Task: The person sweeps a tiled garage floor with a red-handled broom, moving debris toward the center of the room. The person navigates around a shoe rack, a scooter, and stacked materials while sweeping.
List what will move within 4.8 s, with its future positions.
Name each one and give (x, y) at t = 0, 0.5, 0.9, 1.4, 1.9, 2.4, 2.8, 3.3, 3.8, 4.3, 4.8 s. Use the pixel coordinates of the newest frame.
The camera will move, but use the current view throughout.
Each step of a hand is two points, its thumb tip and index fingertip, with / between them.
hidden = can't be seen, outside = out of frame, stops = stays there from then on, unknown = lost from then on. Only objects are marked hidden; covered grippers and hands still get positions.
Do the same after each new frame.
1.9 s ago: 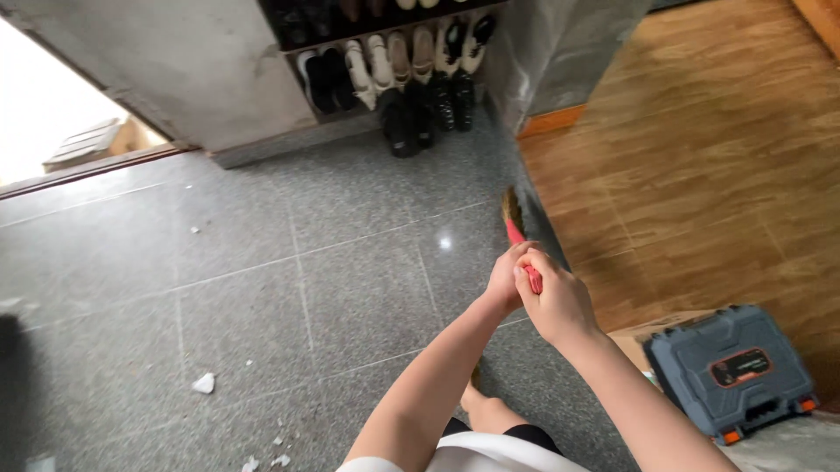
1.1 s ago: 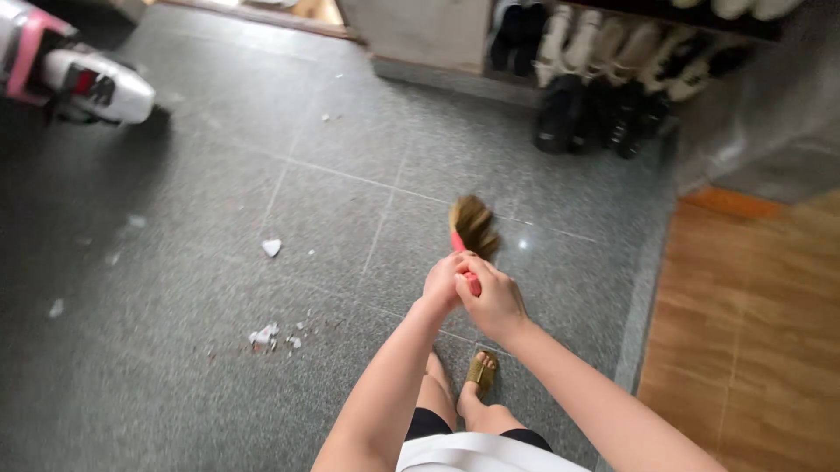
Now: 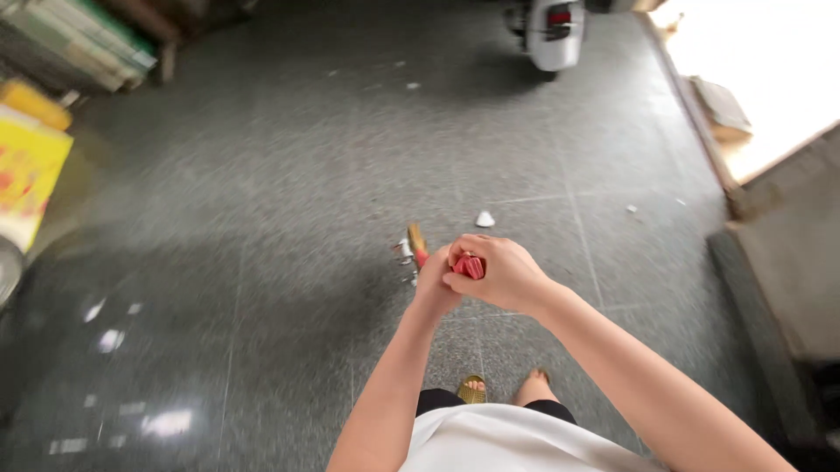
red-handled straw broom: (421, 257) (346, 301) (427, 241) (516, 189) (486, 193) (347, 316) (389, 331) (538, 267) (561, 267) outside outside
pile of white paper scraps and dirt: (406, 253) (406, 253) (417, 221) (526, 188) (549, 221) stops
larger white paper piece: (484, 219) (484, 219) (484, 219) (523, 172) hidden hidden hidden hidden hidden hidden hidden
left hand: (464, 275)/(471, 269) (382, 289)/(384, 292) (466, 249)/(465, 247) (521, 216)/(532, 210) (496, 210)/(508, 216) (412, 304)/(405, 302) (443, 331)/(439, 321) (575, 287)/(568, 272) (571, 295)/(563, 277) (507, 443)/(486, 429) outside
right hand: (452, 284)/(456, 268) (395, 308)/(385, 301) (472, 263)/(467, 254) (516, 228)/(517, 222) (492, 225)/(493, 216) (396, 305)/(394, 298) (432, 337)/(431, 327) (568, 299)/(568, 291) (574, 319)/(575, 307) outside outside

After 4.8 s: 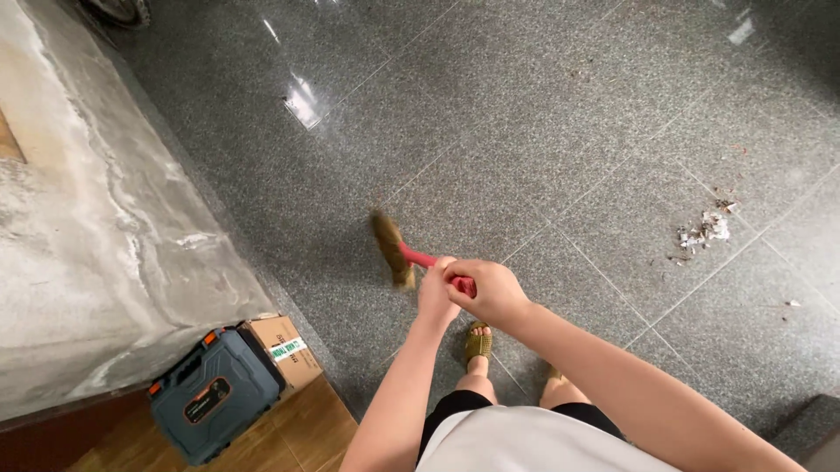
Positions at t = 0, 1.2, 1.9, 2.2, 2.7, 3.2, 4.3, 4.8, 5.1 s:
red-handled straw broom: (413, 256) (741, 284) (384, 439) outside (455, 402) (647, 307) (397, 404) (335, 451) (382, 366)
left hand: (465, 276)/(459, 262) (713, 321)/(707, 302) (455, 423)/(441, 406) (429, 451)/(419, 440) (506, 392)/(499, 379) (653, 347)/(642, 324) (450, 399)/(450, 386) (373, 414)/(366, 407) (425, 342)/(418, 339)
right hand: (448, 290)/(446, 280) (709, 336)/(708, 330) outside outside (494, 449)/(494, 434) (646, 361)/(648, 358) outside/(444, 457) outside (421, 403)/(418, 390)

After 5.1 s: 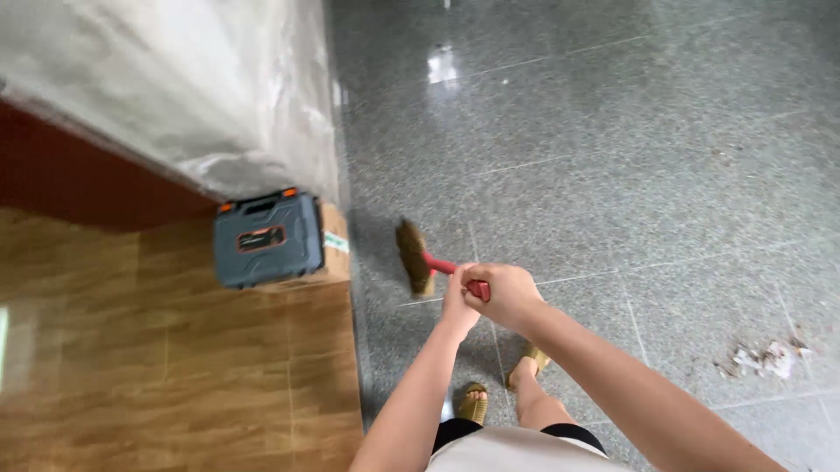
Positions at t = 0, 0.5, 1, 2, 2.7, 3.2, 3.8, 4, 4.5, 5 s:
red-handled straw broom: (437, 264) (636, 215) (681, 195) (375, 171) (562, 138) (603, 115) (375, 88) (350, 115) (444, 77) (629, 43)
left hand: (477, 272)/(469, 269) (618, 238)/(619, 242) (626, 212)/(635, 215) (410, 178)/(413, 179) (560, 179)/(566, 174) (571, 144)/(574, 148) (395, 112)/(415, 116) (385, 133)/(395, 134) (469, 102)/(472, 102) (607, 72)/(614, 65)
right hand: (465, 299)/(466, 289) (615, 249)/(621, 252) (625, 212)/(630, 219) (408, 178)/(403, 170) (539, 166)/(544, 170) (553, 132)/(556, 141) (411, 120)/(406, 108) (390, 133)/(381, 122) (461, 91)/(463, 90) (597, 64)/(602, 70)

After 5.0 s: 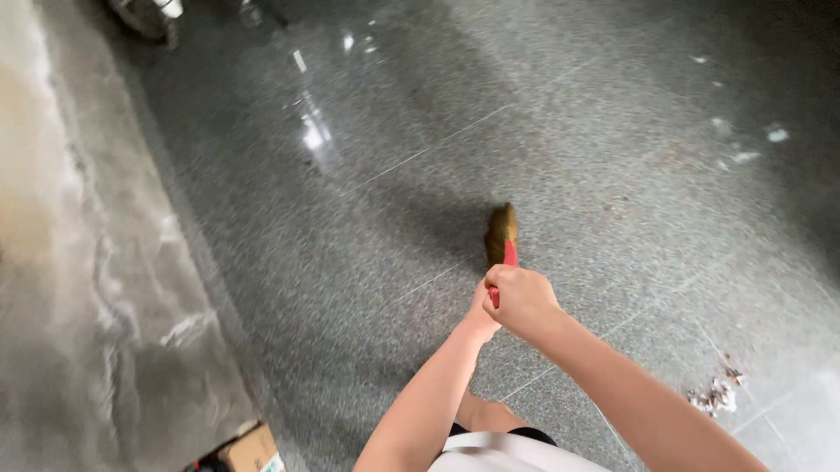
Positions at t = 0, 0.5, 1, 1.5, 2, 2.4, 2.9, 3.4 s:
red-handled straw broom: (509, 250) (510, 220) (251, 233) (187, 298) (299, 214) (397, 184) (337, 161) (148, 209)
left hand: (496, 278)/(501, 270) (495, 257)/(501, 252) (296, 238)/(310, 240) (248, 281)/(250, 279) (365, 237)/(357, 223) (423, 233)/(420, 219) (342, 194)/(345, 190) (220, 215)/(223, 209)
right hand: (485, 294)/(492, 292) (478, 262)/(484, 260) (285, 275)/(281, 267) (211, 309)/(206, 298) (304, 240)/(309, 234) (368, 218)/(369, 219) (298, 202)/(304, 206) (190, 240)/(182, 226)

